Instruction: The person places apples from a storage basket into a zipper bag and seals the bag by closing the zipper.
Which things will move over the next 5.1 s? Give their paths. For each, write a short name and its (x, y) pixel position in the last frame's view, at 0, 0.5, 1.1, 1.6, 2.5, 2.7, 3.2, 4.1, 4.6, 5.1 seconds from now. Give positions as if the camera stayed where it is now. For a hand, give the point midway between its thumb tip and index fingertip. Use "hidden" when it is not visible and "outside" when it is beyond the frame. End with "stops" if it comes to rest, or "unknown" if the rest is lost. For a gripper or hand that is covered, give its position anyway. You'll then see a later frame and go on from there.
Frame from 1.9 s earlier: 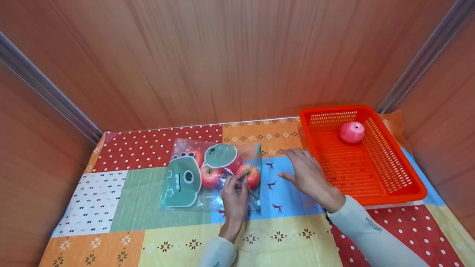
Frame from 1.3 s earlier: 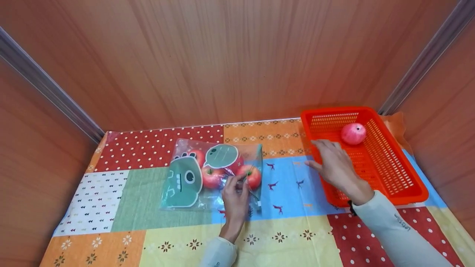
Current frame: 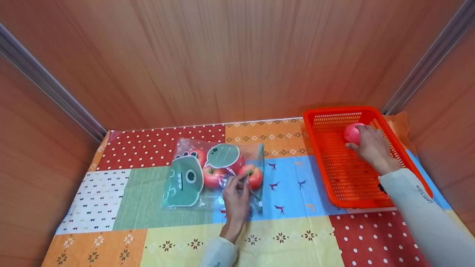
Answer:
pink-red apple: (355, 133) (354, 133) (353, 133) (354, 133) (352, 140) (352, 140) (347, 133) (330, 129) (312, 136) (296, 150)
right hand: (346, 139) (348, 135) (347, 134) (347, 136) (349, 140) (348, 140) (342, 133) (324, 130) (309, 138) (292, 153)

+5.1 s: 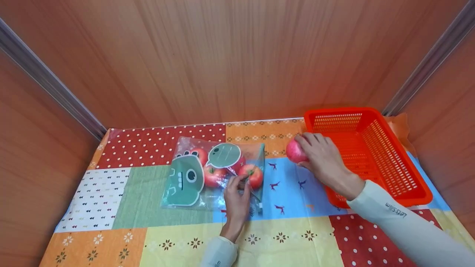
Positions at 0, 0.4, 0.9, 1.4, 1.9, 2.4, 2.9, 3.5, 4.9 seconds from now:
pink-red apple: (298, 151) (288, 162) (277, 173) (273, 178) (264, 177) (260, 177) (257, 177) (255, 178) (249, 177)
right hand: (294, 153) (283, 164) (271, 174) (266, 178) (259, 178) (254, 177) (251, 178) (247, 177) (247, 177)

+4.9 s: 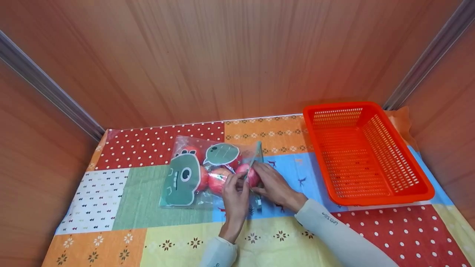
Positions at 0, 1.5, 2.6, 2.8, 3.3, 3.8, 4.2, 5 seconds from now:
left hand: (244, 175) (245, 177) (246, 177) (246, 178) (247, 178) (249, 185) (253, 202) (248, 210)
right hand: (246, 175) (258, 150) (252, 147) stops

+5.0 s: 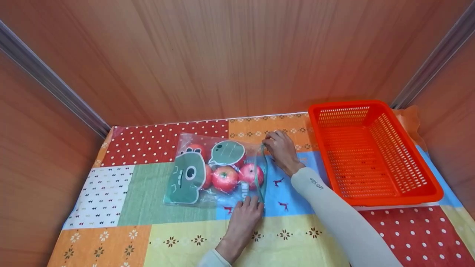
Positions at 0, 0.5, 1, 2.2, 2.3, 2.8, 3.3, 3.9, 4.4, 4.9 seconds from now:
pink-red apple: (252, 175) (252, 175) (252, 175) (249, 173) (248, 172) (244, 164) (237, 165) (237, 162) (238, 160) (239, 158)
clear zipper bag with green cartoon print: (217, 172) (216, 173) (216, 173) (218, 170) (218, 169) (220, 167) (220, 165) (223, 163) (227, 161) (231, 160)
left hand: (252, 209) (253, 208) (251, 209) (239, 196) (238, 194) (227, 186) (218, 180) (211, 177) (205, 173) (202, 169)
right hand: (258, 145) (258, 144) (259, 145) (263, 143) (263, 143) (266, 141) (269, 140) (273, 141) (277, 140) (283, 139)

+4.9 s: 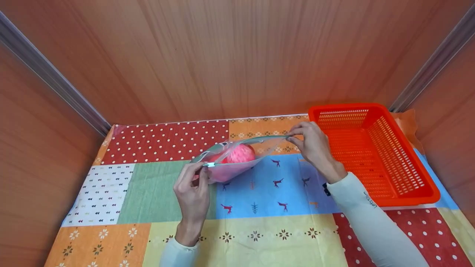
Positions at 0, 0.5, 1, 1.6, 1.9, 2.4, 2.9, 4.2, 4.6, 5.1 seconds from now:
pink-red apple: (241, 156) (246, 154) (251, 153) (258, 152) (264, 153) (271, 157) (277, 160) (280, 166) (280, 167) hidden
clear zipper bag with green cartoon print: (233, 159) (240, 157) (245, 156) (251, 155) (256, 155) (264, 155) (269, 155) (274, 157) stops
left hand: (205, 167) (203, 162) (203, 158) (204, 152) (206, 149) (209, 145) (212, 142) (217, 143) stops
right hand: (284, 139) (291, 137) (298, 134) (308, 130) (315, 129) (325, 125) (334, 120) (338, 118) (295, 131) (232, 139)

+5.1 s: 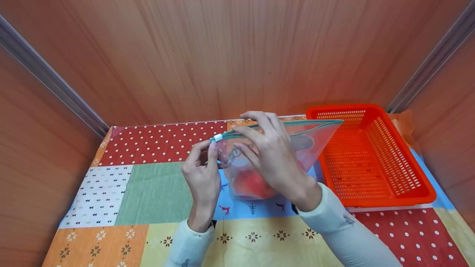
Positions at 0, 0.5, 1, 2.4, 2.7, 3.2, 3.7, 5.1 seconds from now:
left hand: (214, 145) (215, 145) (217, 146) (211, 144) (210, 144) (207, 144) (205, 144) (203, 148)
right hand: (228, 139) (217, 139) (217, 138) (250, 130) (259, 130) (278, 124) (290, 122) (327, 123)

